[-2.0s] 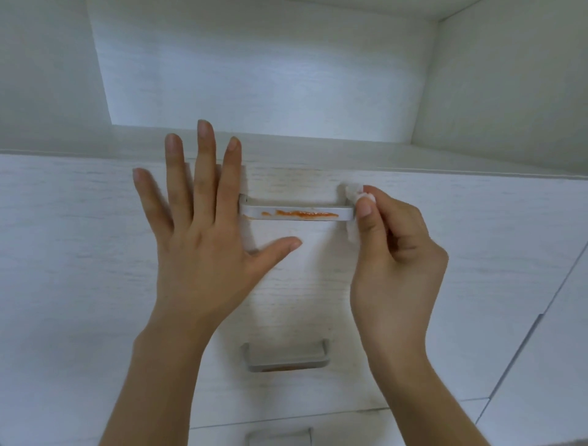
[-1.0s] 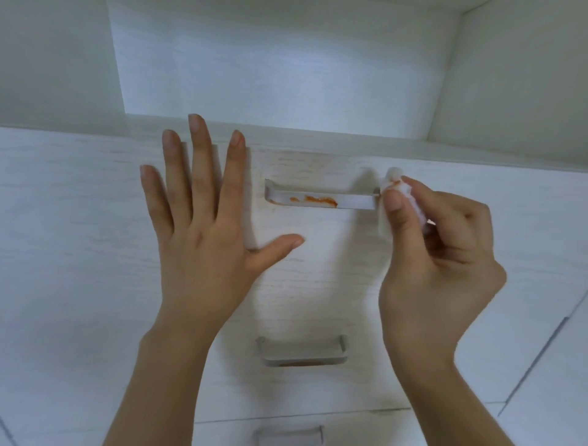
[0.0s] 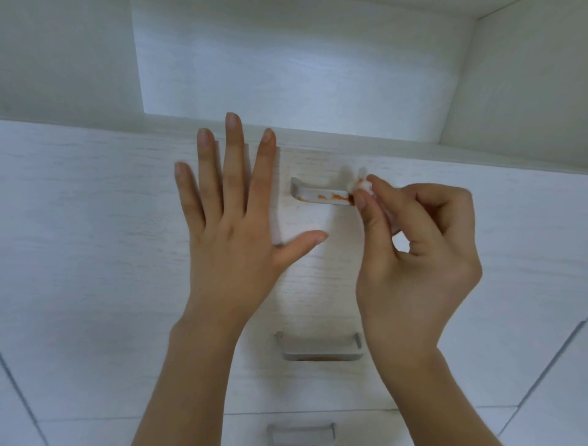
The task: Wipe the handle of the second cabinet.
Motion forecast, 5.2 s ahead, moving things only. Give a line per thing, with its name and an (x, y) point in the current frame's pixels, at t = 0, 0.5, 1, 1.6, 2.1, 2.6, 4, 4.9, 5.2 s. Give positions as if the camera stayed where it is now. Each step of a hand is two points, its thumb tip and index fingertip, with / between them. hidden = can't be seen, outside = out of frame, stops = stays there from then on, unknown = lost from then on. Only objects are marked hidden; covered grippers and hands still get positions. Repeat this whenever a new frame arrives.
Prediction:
crumpled white tissue: (366, 191) (347, 188) (333, 194) (331, 190) (303, 192) (318, 195) (348, 191) (425, 190) (356, 182)
left hand: (330, 217)/(258, 125) (327, 219)/(258, 127) (325, 216)/(257, 126) (323, 214)/(258, 126) (311, 228)/(254, 134) (311, 227)/(245, 131) (302, 233)/(248, 132) (305, 228)/(246, 131) (306, 229)/(244, 129)
right hand: (371, 193)/(377, 179) (350, 196)/(356, 177) (347, 192)/(347, 178) (320, 188)/(324, 175) (306, 188)/(306, 180) (323, 182)/(324, 173) (338, 185)/(339, 187) (415, 178)/(423, 174) (351, 175)/(367, 161)

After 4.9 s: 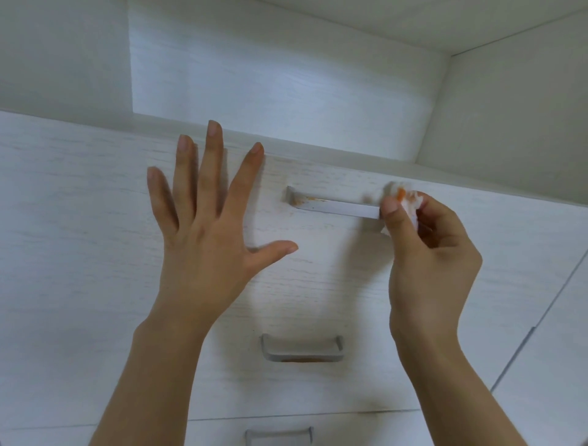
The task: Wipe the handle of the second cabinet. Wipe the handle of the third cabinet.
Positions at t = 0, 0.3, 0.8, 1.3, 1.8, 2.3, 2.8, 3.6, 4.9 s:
crumpled white tissue: (405, 204) (349, 193) (316, 195) (286, 191) (377, 202) (389, 314) (348, 346) (343, 354) (336, 354)
left hand: (296, 234)/(246, 140) (297, 234)/(245, 139) (296, 235)/(248, 139) (296, 226)/(248, 143) (287, 240)/(247, 147) (274, 321)/(242, 258) (280, 364)/(258, 304) (281, 365)/(257, 304) (282, 359)/(253, 300)
right hand: (397, 194)/(404, 190) (345, 187)/(359, 176) (315, 199)/(327, 176) (288, 181)/(290, 175) (361, 196)/(364, 191) (383, 313)/(383, 306) (348, 346)/(346, 331) (344, 357)/(347, 344) (330, 362)/(338, 360)

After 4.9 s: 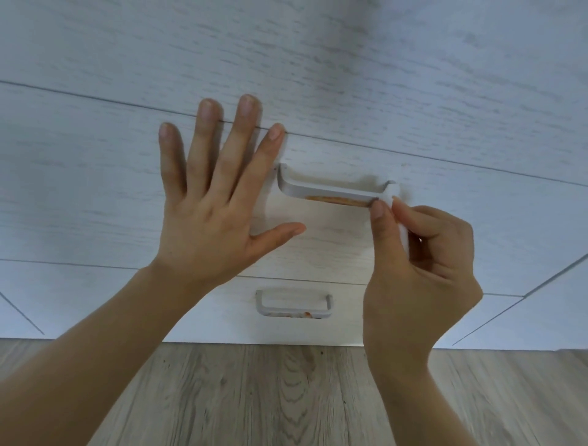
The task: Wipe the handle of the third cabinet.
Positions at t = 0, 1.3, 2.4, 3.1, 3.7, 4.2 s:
crumpled white tissue: (390, 196) (334, 201) (309, 198) (267, 211) (310, 200) (374, 208)
left hand: (306, 206)/(268, 111) (304, 207)/(268, 114) (308, 202)/(269, 113) (272, 210)/(238, 134) stops
right hand: (377, 207)/(392, 202) (340, 204)/(355, 199) (315, 200)/(324, 196) (275, 207)/(284, 194) (321, 184)/(336, 193) (391, 192)/(402, 198)

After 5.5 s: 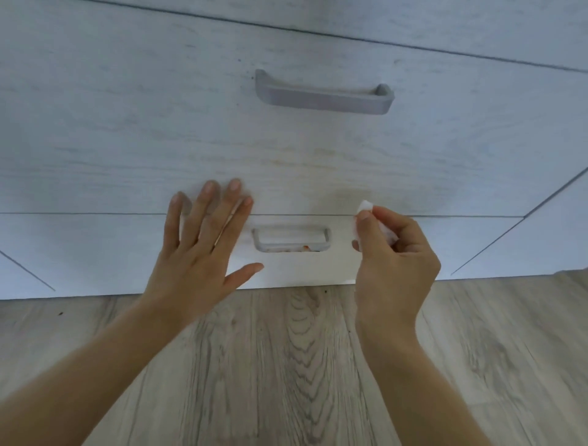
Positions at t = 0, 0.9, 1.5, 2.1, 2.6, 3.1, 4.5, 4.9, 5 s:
crumpled white tissue: (371, 217) (331, 246) (317, 259) (292, 264) (302, 244) (296, 246) (260, 262) stops
left hand: (260, 251)/(240, 190) (275, 251)/(250, 197) (271, 249)/(249, 198) (257, 259)/(240, 214) (270, 254)/(242, 212) (268, 255)/(241, 214) (255, 255)/(239, 215) (254, 254)/(231, 215) (254, 253)/(231, 215)
right hand: (368, 202)/(367, 206) (334, 235)/(334, 230) (323, 247)/(323, 247) (296, 251)/(297, 255) (299, 248)/(305, 238) (298, 252)/(301, 247) (269, 252)/(275, 239) stops

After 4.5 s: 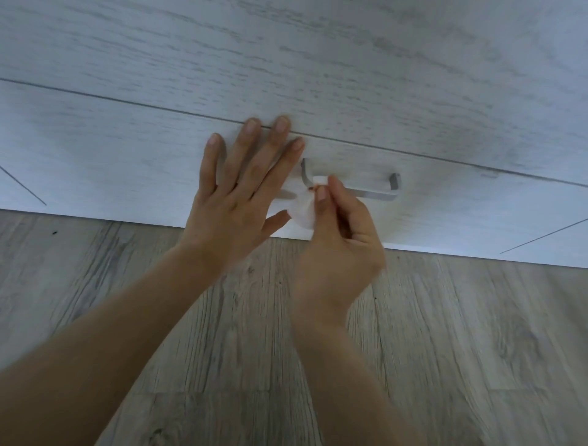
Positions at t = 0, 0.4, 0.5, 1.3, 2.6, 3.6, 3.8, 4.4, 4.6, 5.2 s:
crumpled white tissue: (307, 202) (307, 202) (309, 197) (305, 179) (397, 187) (297, 164) (302, 166) (398, 165) (364, 107) hidden
left hand: (292, 196)/(288, 135) (290, 194)/(279, 131) (291, 192)/(280, 131) (274, 194)/(261, 134) (279, 193)/(261, 127) (273, 195)/(256, 130) (276, 197)/(260, 131) (264, 172)/(259, 72) (224, 147)/(223, 9) unknown
right hand: (321, 191)/(332, 175) (322, 192)/(334, 174) (322, 192)/(334, 173) (309, 182)/(324, 171) (401, 183)/(404, 176) (292, 169)/(297, 172) (298, 173)/(302, 177) (406, 155)/(413, 158) (366, 99)/(371, 91) unknown

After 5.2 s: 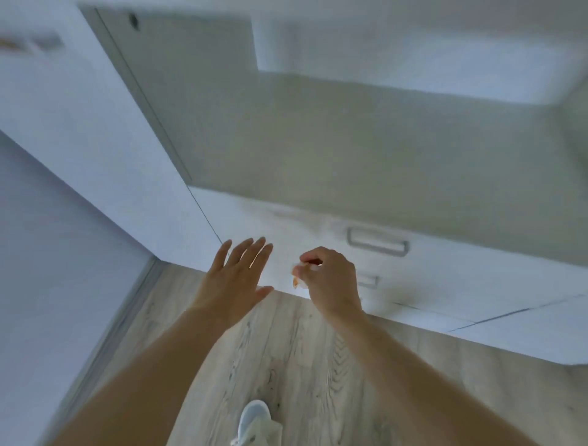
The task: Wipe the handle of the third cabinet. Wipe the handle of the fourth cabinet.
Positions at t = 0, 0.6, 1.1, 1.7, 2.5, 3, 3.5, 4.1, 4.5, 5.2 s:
crumpled white tissue: (300, 275) outside outside (26, 59) (36, 71) (48, 69) (56, 59) (43, 72) (40, 71) (39, 64)
left hand: (274, 278)/(269, 233) outside outside outside (18, 56)/outside (37, 58)/outside (36, 58)/outside (33, 57)/outside (33, 59)/outside (37, 60)/outside
right hand: (298, 264)/(299, 258) outside outside (23, 40)/(47, 38) (43, 45)/(45, 47) (48, 47)/(59, 48) (48, 54)/(64, 42) (40, 58)/(55, 52) (37, 68)/(43, 60) (37, 63)/(42, 51)

